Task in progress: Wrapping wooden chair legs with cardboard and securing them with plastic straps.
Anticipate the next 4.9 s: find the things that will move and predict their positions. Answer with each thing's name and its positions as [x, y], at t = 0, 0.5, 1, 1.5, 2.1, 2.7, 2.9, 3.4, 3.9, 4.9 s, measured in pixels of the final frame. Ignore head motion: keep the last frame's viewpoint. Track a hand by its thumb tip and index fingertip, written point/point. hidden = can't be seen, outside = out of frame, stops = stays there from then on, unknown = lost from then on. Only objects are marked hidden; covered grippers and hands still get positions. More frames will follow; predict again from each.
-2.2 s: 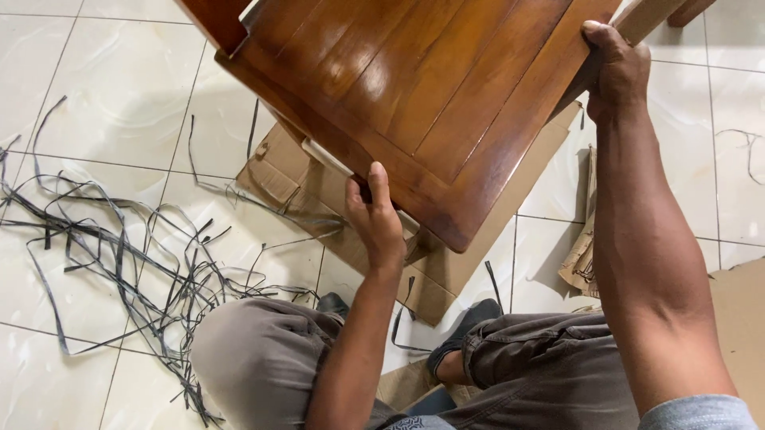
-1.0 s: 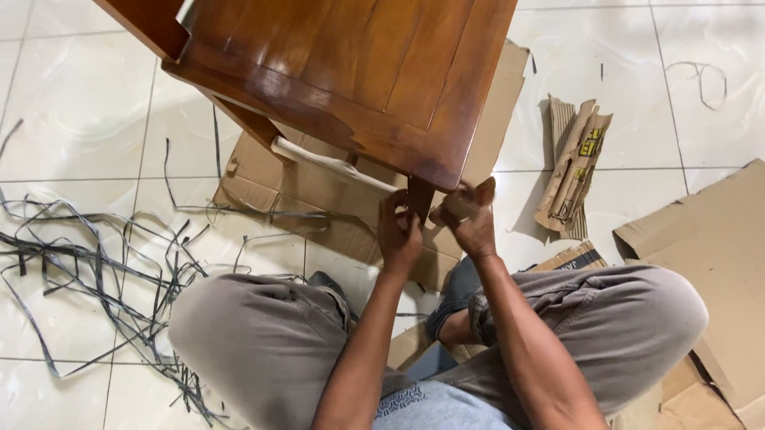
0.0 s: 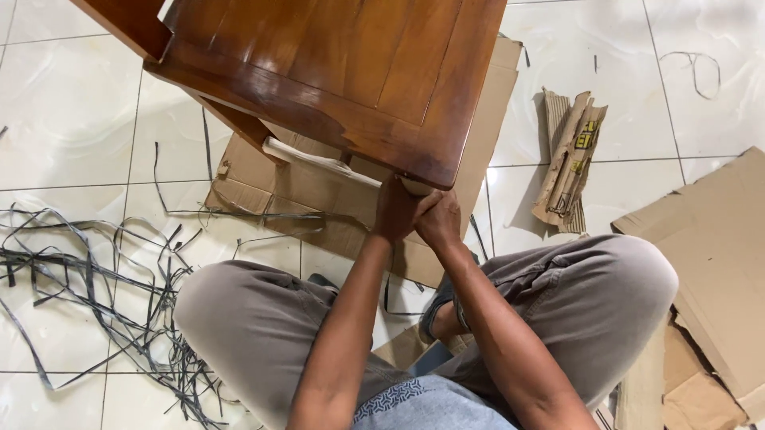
plain brown cardboard strip: [416, 189] [415, 188] [416, 195] [414, 194] [413, 199] [405, 212] stops
left hand: [448, 193]/[418, 171] [446, 198]/[418, 174] [448, 187]/[408, 166] [448, 194]/[412, 163] [449, 200]/[399, 166] [388, 225]/[374, 207] [376, 230]/[367, 222] [341, 265]/[331, 258] [333, 268]/[325, 260] [309, 273]/[313, 275]
right hand: [432, 186]/[429, 193] [426, 204]/[423, 201] [433, 183]/[436, 187] [411, 212]/[432, 184] [421, 220]/[431, 203] [409, 260]/[424, 258] [385, 273]/[400, 271] [364, 283]/[374, 275] [352, 265]/[364, 259] [321, 284]/[315, 282]

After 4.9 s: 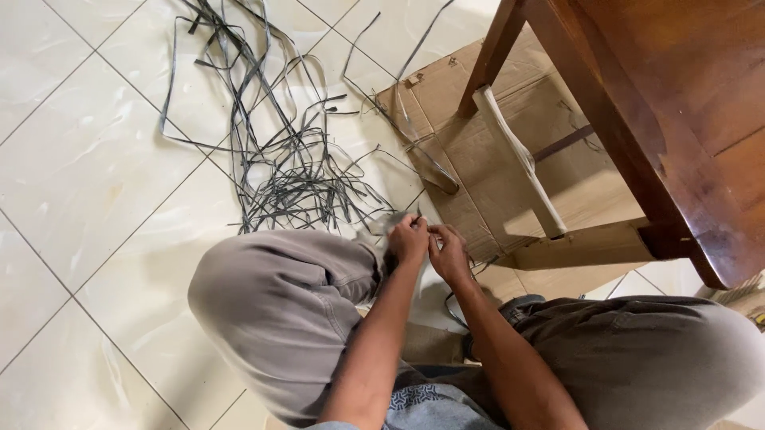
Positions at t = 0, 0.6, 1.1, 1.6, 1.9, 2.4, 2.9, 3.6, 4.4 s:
plain brown cardboard strip: [583, 247] [583, 247] [583, 247] [583, 247] [583, 247] [583, 247] [583, 247] [591, 251] [620, 243]
thin black plastic strap: hidden hidden [323, 191] [320, 180] [356, 183] [416, 200] [418, 207] hidden hidden
left hand: [422, 218]/[420, 221] [377, 210]/[370, 205] [324, 188]/[317, 176] [311, 176]/[301, 183] [344, 178]/[343, 174] [415, 192]/[413, 199] [360, 194]/[363, 196] [571, 249]/[555, 207] [655, 273]/[623, 212]
right hand: [431, 236]/[426, 230] [408, 268]/[406, 267] [408, 263]/[407, 260] [411, 256]/[408, 254] [418, 245]/[416, 242] [431, 206]/[429, 196] [462, 227]/[463, 230] [502, 249]/[501, 257] [590, 255]/[602, 257]

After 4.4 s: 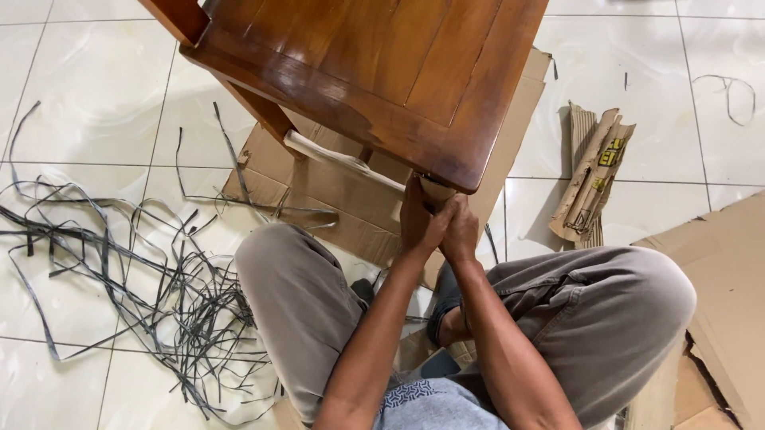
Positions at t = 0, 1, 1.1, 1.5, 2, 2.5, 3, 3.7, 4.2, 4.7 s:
thin black plastic strap: hidden [461, 213] [470, 211] [496, 164] [444, 194] [421, 188] [407, 192] [428, 206] [447, 201] [442, 207]
left hand: [469, 199]/[423, 168] [467, 196]/[434, 165] [469, 196]/[436, 163] [468, 192]/[435, 162] [438, 188]/[423, 163] [406, 156]/[411, 156] [400, 197]/[402, 199] [428, 206]/[437, 211] [442, 204]/[441, 207] [444, 210]/[441, 209]
right hand: [441, 208]/[451, 203] [449, 219]/[452, 212] [456, 217]/[461, 202] [499, 186]/[504, 167] [438, 195]/[451, 185] [431, 195]/[444, 177] [432, 189]/[461, 185] [438, 187]/[461, 190] [457, 200]/[452, 208] [443, 222]/[438, 224]

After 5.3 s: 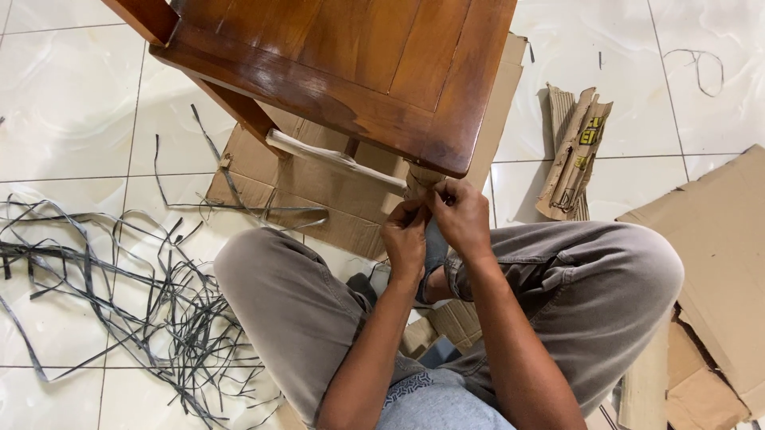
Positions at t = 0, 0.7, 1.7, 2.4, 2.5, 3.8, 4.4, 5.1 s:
thin black plastic strap: [427, 192] [425, 190] [428, 188] [429, 192] [432, 192] [437, 182] [429, 181] [428, 177]
left hand: [428, 209]/[426, 203] [425, 206]/[423, 203] [417, 194]/[420, 189] [430, 205]/[425, 201] [435, 203]/[428, 200] [418, 199]/[431, 193] [413, 189]/[418, 196] [434, 193]/[436, 194]
right hand: [426, 196]/[427, 197] [435, 196]/[431, 194] [435, 194]/[435, 192] [438, 203]/[435, 195] [442, 201]/[442, 193] [471, 170]/[465, 173] [464, 157]/[466, 164] [452, 143]/[451, 141]

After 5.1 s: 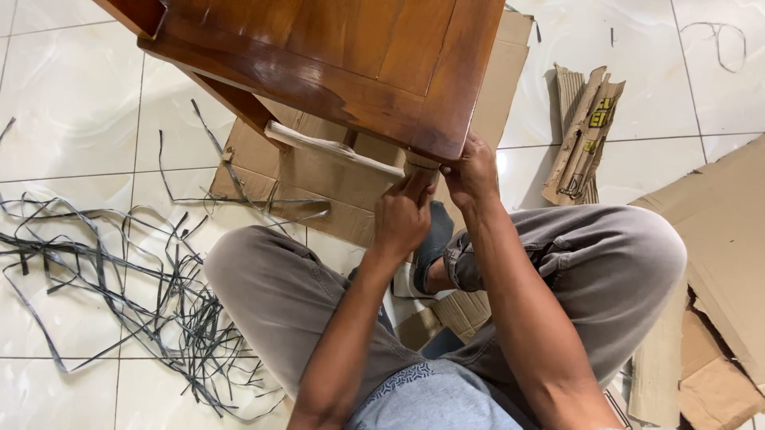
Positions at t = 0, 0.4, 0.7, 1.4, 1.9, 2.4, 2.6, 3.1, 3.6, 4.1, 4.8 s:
left hand: [432, 184]/[434, 185] [409, 180]/[427, 170] [408, 194]/[419, 181] [427, 187]/[418, 195] [396, 176]/[410, 181] [427, 181]/[421, 180] [430, 179]/[421, 179] [429, 179]/[423, 177] [428, 182]/[423, 179] stops
right hand: [451, 131]/[450, 130] [457, 153]/[460, 154] [448, 178]/[451, 173] [435, 183]/[431, 173] [432, 179]/[428, 177] [431, 182]/[429, 178] [434, 181]/[431, 177] [435, 177]/[439, 178] [433, 183]/[431, 178] [431, 183]/[426, 178] [437, 186]/[435, 177]

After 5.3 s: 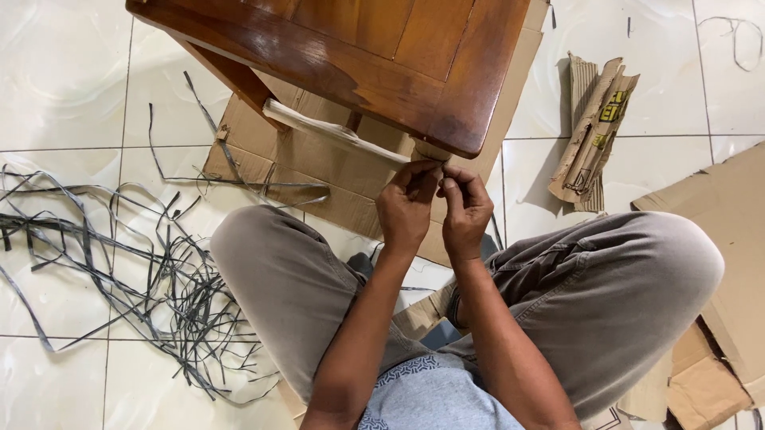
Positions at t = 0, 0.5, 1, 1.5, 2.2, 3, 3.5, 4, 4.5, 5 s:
right hand: [447, 179]/[446, 172] [451, 175]/[445, 162] [445, 172]/[445, 167] [448, 173]/[445, 170] [452, 173]/[451, 169] [444, 177]/[446, 168] [445, 177]/[446, 171] [448, 177]/[447, 170] [454, 175]/[458, 167] [469, 171]/[480, 171]

